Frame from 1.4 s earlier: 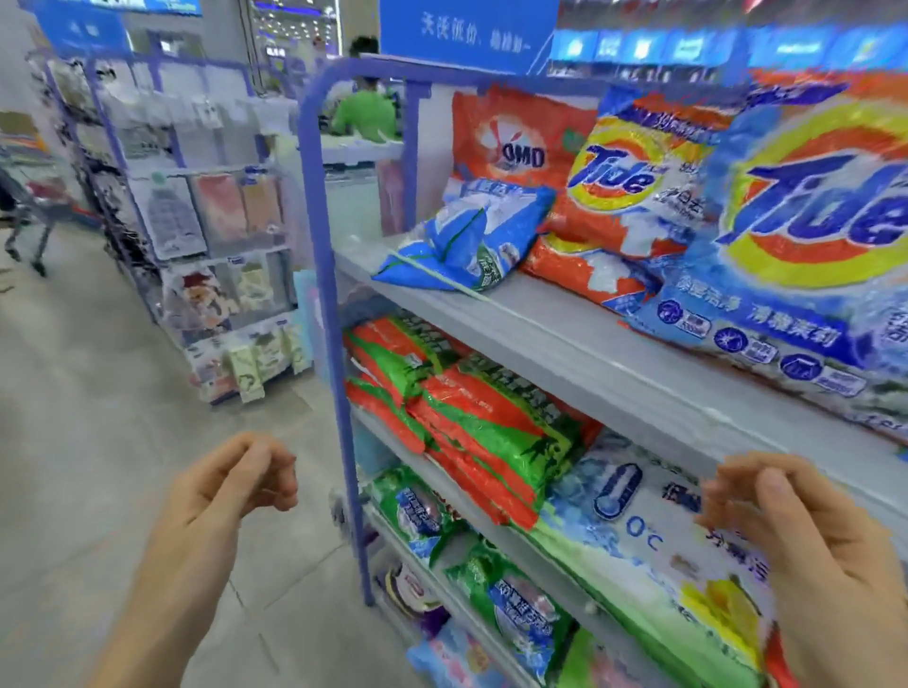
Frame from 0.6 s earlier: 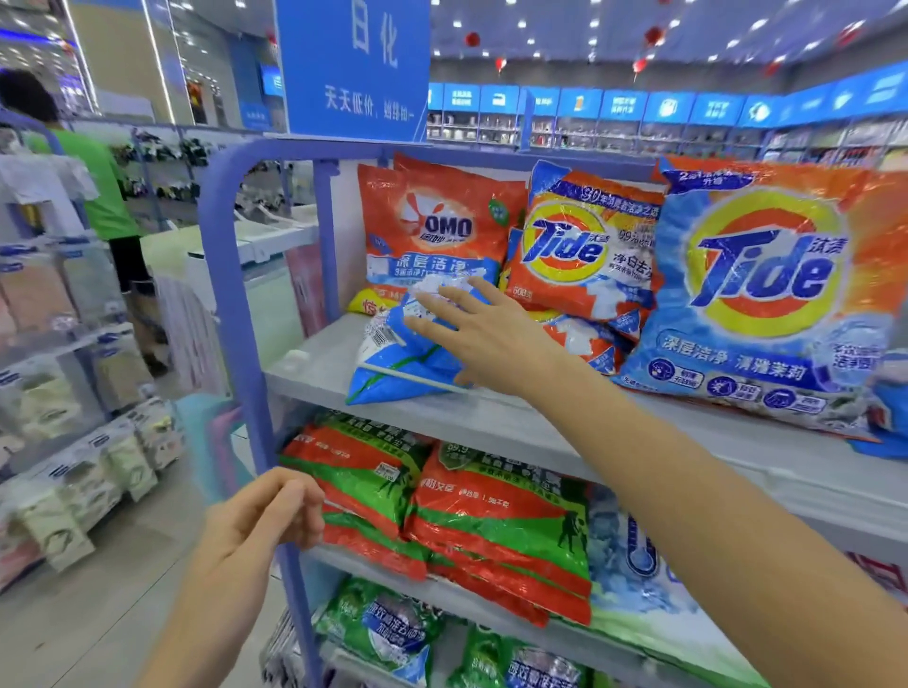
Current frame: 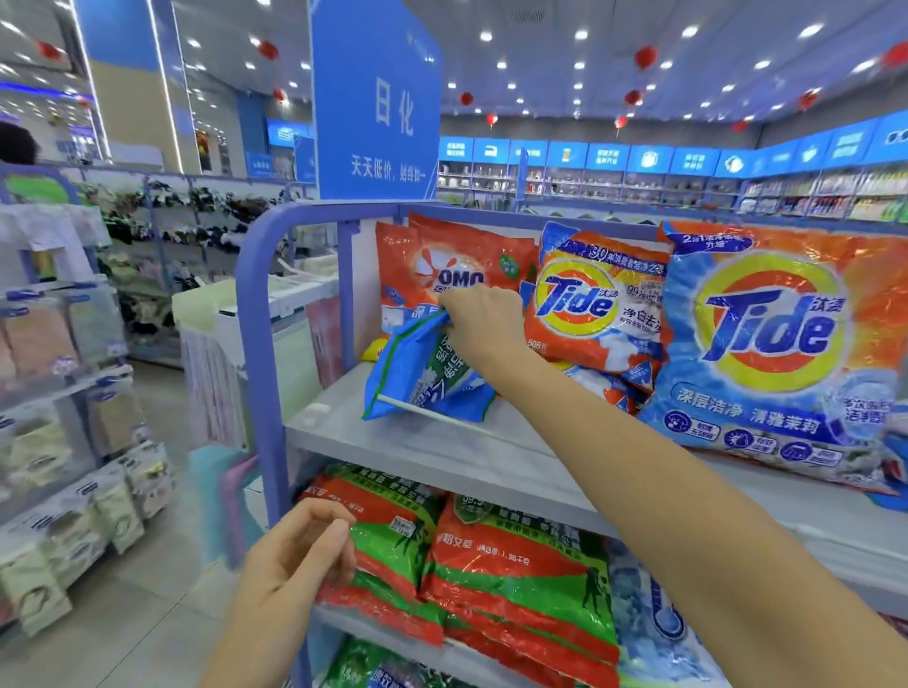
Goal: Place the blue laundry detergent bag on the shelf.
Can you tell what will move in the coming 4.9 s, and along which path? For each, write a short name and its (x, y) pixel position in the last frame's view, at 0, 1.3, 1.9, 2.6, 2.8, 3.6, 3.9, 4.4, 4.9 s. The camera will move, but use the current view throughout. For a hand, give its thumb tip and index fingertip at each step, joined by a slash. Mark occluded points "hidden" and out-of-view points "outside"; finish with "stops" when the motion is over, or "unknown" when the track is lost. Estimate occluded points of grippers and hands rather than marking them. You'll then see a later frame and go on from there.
blue laundry detergent bag: (430, 369) (588, 292) (700, 356) (706, 375) (704, 380) (677, 375) (674, 374) (670, 373) (743, 324)
left hand: (363, 513)/(359, 533) (560, 340)/(569, 344) (802, 256)/(774, 253) (714, 294)/(652, 280) (667, 291)/(663, 324) (673, 275)/(653, 291) (657, 261)/(651, 287) (751, 453)/(700, 403) (830, 410)/(756, 378)
right hand: (452, 309)/(448, 306) (715, 216)/(709, 230) outside (897, 246)/(868, 292) (902, 252)/(867, 295) (792, 397)/(793, 389) (851, 355)/(832, 356) (857, 339)/(840, 352) outside

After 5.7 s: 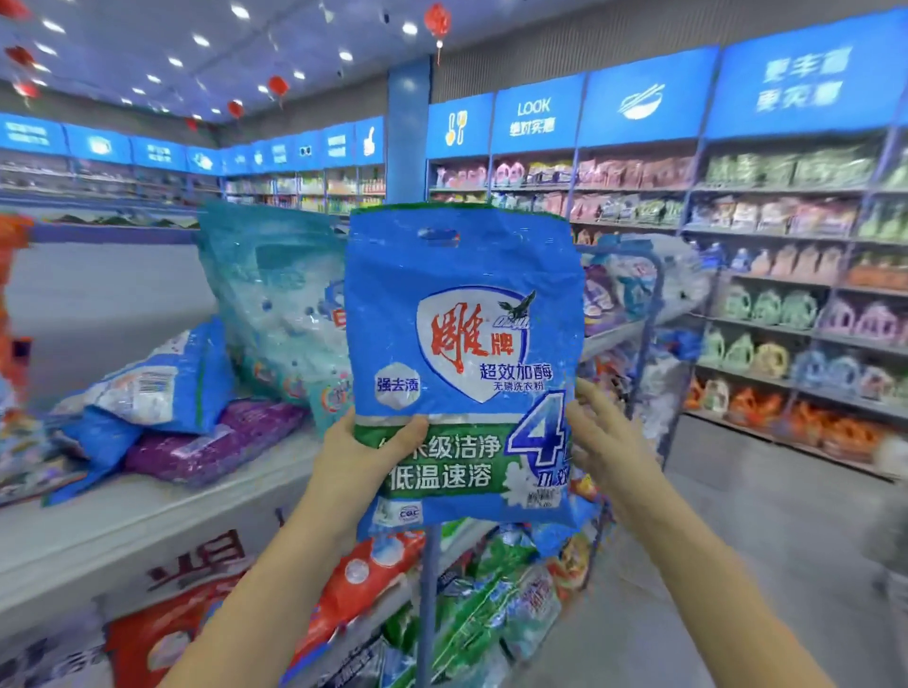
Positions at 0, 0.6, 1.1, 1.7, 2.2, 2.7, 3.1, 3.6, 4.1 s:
blue laundry detergent bag: (465, 366) (598, 357) (542, 293) (467, 306) (473, 304) stops
left hand: (437, 433)/(416, 417) (556, 362)/(560, 376) (521, 300)/(511, 305) (448, 309)/(446, 326) (450, 297)/(428, 309) (513, 332)/(506, 338) unknown
right hand: (573, 420)/(548, 382) (647, 378)/(635, 385) (572, 307)/(564, 315) (495, 315)/(486, 313) (506, 303)/(498, 291) (575, 311)/(560, 317) unknown

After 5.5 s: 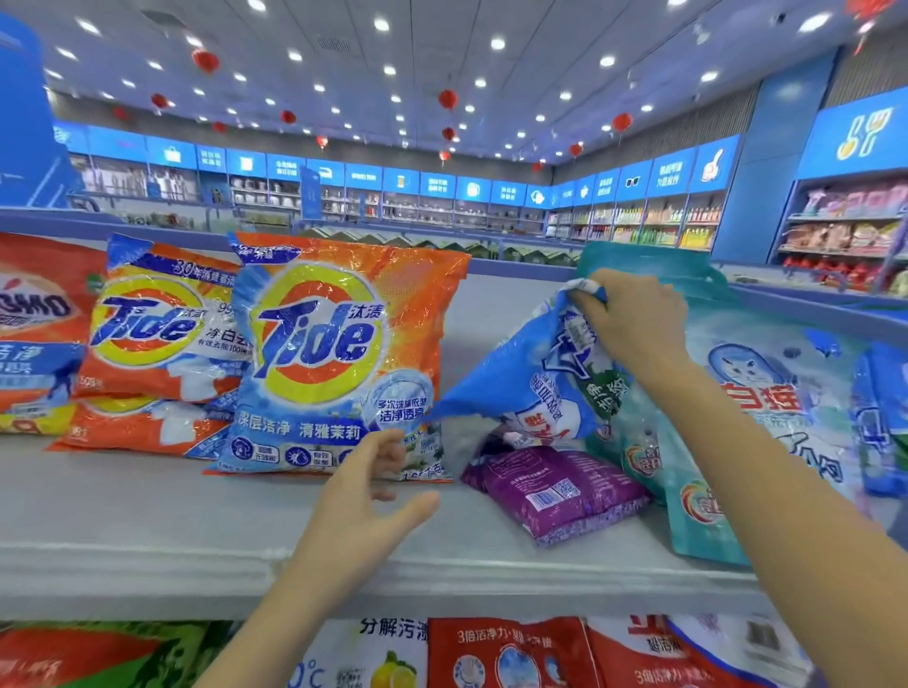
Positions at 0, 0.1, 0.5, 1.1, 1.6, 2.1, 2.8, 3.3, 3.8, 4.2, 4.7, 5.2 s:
blue laundry detergent bag: (539, 376) (548, 358) (534, 384) (434, 395) (405, 395) (406, 404) (359, 339) (361, 328) (460, 393) (627, 397) outside outside
left hand: (436, 501)/(416, 432) (472, 486)/(419, 402) (510, 386)/(475, 355) (473, 348)/(450, 296) (334, 337)/(289, 330) (332, 343)/(325, 341) (250, 259)/(259, 270) (250, 221)/(257, 245) (380, 302)/(372, 259) (552, 296)/(507, 241) outside outside
right hand: (567, 282)/(597, 299) (588, 255)/(613, 287) (614, 276)/(614, 322) (521, 339)/(519, 311) (474, 309)/(465, 315) (491, 311)/(484, 321) (462, 439)/(457, 440) (456, 408)/(482, 368) (541, 352)/(524, 355) (742, 365)/(734, 365) outside outside

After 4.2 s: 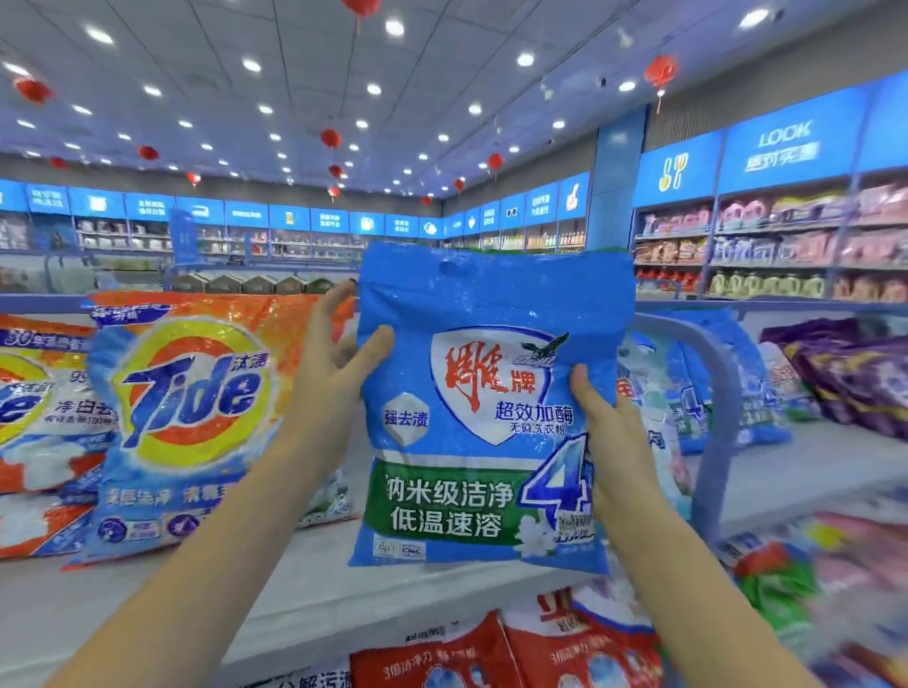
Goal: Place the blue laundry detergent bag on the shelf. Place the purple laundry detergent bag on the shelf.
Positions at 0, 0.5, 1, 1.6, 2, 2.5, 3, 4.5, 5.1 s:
blue laundry detergent bag: (490, 407) (855, 406) (856, 379) (688, 405) (705, 409) (720, 409) stops
purple laundry detergent bag: (462, 501) (462, 501) (462, 501) (462, 501) (462, 501) (462, 501) (462, 501) (433, 434) (473, 470)
left hand: (413, 331)/(373, 287) (831, 464)/(781, 436) (856, 397)/(782, 393) (661, 420)/(648, 415) (683, 420)/(639, 404) (793, 502)/(770, 482) (373, 570)/(419, 574) (432, 444)/(409, 433) (500, 507)/(458, 467)
right hand: (572, 368)/(566, 369) (902, 357)/(877, 362) (902, 382)/(834, 393) (709, 405)/(698, 404) (740, 388)/(738, 371) (842, 402)/(859, 394) (651, 476)/(650, 477) (519, 401)/(494, 379) (551, 344)/(550, 387)

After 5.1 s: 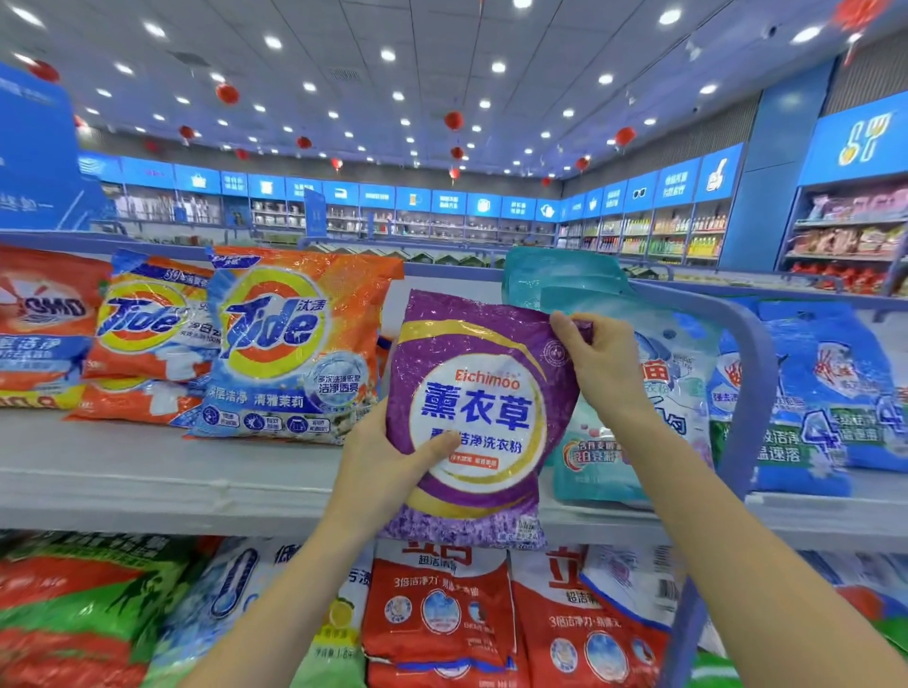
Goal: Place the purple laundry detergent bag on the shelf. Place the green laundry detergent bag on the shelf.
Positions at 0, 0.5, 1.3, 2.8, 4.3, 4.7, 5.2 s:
purple laundry detergent bag: (475, 418) (530, 398) outside outside outside stops
left hand: (461, 437)/(440, 403) (514, 413)/(496, 390) outside outside outside outside outside
right hand: (550, 306)/(550, 349) (597, 414)/(576, 411) outside outside outside outside outside

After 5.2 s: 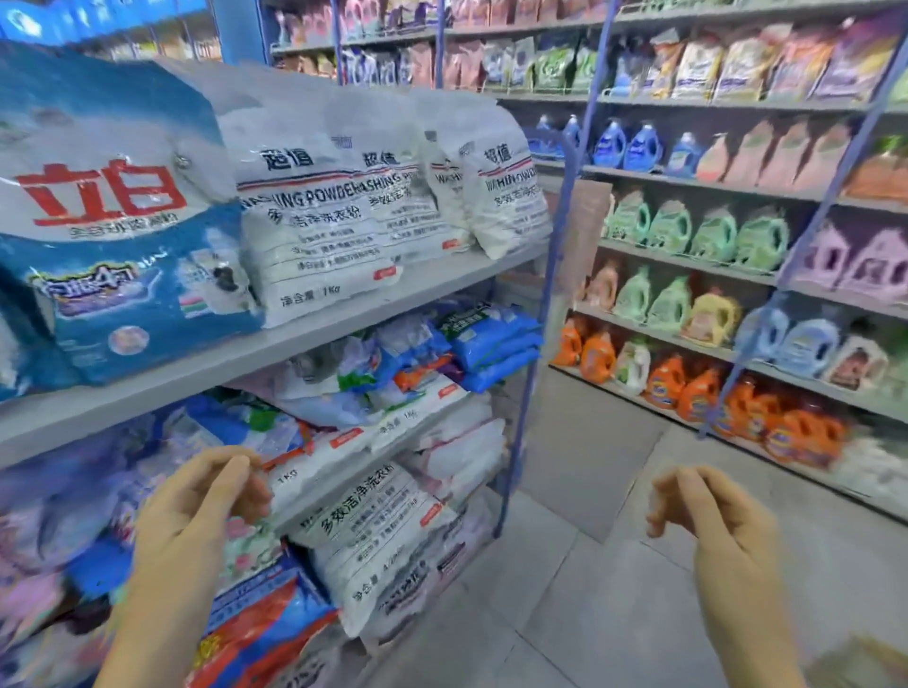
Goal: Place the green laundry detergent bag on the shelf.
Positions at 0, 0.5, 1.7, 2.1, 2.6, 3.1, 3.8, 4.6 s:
green and white Ariel detergent bag: (315, 383) (315, 383) (310, 400) (343, 371) (413, 357) (421, 323) (401, 287) (294, 372)
left hand: (244, 462)/(269, 472) (329, 384)/(344, 406) (296, 451)/(325, 441) (321, 441)/(333, 441) (376, 371)/(363, 378) (396, 298)/(341, 326) (348, 263)/(361, 303) (189, 385)/(142, 394)
right hand: (700, 465)/(650, 474) (575, 361)/(563, 374) (335, 395)/(326, 375) (372, 346)/(367, 357) (407, 311)/(398, 325) (435, 269)/(413, 310) (405, 235)/(408, 261) (310, 350)/(286, 345)

